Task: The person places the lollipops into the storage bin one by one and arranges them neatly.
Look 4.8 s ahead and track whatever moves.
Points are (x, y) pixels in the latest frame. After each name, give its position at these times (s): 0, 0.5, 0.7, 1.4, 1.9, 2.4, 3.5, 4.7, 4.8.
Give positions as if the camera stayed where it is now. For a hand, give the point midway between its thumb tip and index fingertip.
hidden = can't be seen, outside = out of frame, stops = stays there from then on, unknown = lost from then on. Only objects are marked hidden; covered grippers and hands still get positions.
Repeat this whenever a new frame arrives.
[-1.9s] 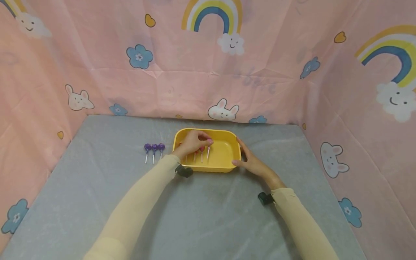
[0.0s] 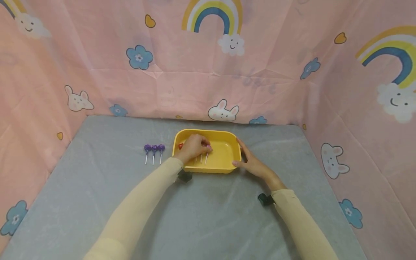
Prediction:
left hand: (217, 147) (216, 147) (216, 147) (216, 146) (216, 146) (216, 147) (212, 143) (207, 142) (206, 142)

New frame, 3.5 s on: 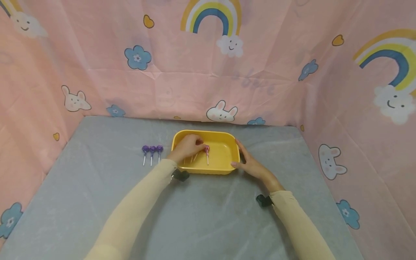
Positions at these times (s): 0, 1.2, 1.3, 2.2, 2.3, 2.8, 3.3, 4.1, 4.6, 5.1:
left hand: (211, 144) (205, 143) (205, 143) (202, 145) (202, 145) (201, 139) (189, 133) (161, 132) (156, 137) (154, 144)

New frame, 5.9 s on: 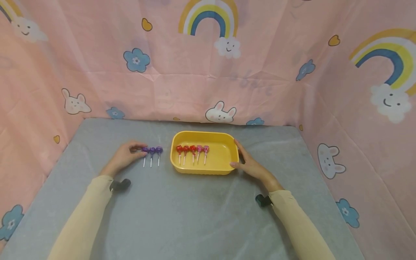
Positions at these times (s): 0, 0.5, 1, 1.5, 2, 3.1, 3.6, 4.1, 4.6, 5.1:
purple lollipop: (144, 152) (144, 152) (145, 152) (145, 151) (144, 148) (163, 138) (174, 136) (185, 137) (194, 137) (202, 138)
left hand: (154, 149) (154, 149) (153, 148) (153, 148) (153, 145) (172, 133) (183, 132) (194, 133) (202, 133) (210, 133)

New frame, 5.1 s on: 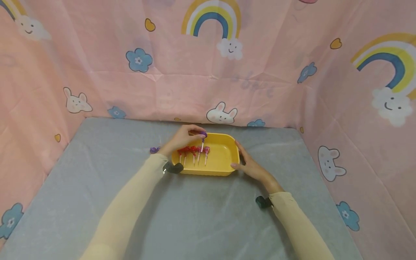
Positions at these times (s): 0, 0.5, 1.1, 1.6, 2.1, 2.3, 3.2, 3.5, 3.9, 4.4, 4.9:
purple lollipop: (203, 139) (209, 140) (212, 144) (213, 146) (213, 147) (214, 147) (214, 150) stops
left hand: (212, 134) (216, 136) (220, 140) (221, 142) (221, 143) (221, 144) (222, 147) stops

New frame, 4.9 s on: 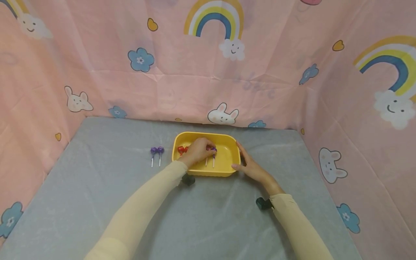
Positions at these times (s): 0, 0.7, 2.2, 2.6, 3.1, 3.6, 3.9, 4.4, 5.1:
left hand: (222, 149) (222, 150) (221, 149) (221, 148) (219, 144) (206, 137) (190, 136) (170, 140) (167, 148)

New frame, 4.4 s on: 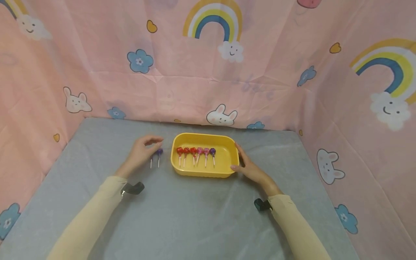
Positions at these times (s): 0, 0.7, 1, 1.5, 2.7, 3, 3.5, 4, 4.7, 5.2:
purple lollipop: (159, 155) (159, 155) (160, 154) (160, 153) (160, 151) (162, 148) (168, 143) (176, 140) (186, 140) (194, 139)
left hand: (169, 141) (166, 149) (166, 150) (167, 150) (168, 147) (169, 144) (175, 139) (183, 136) (194, 135) (202, 135)

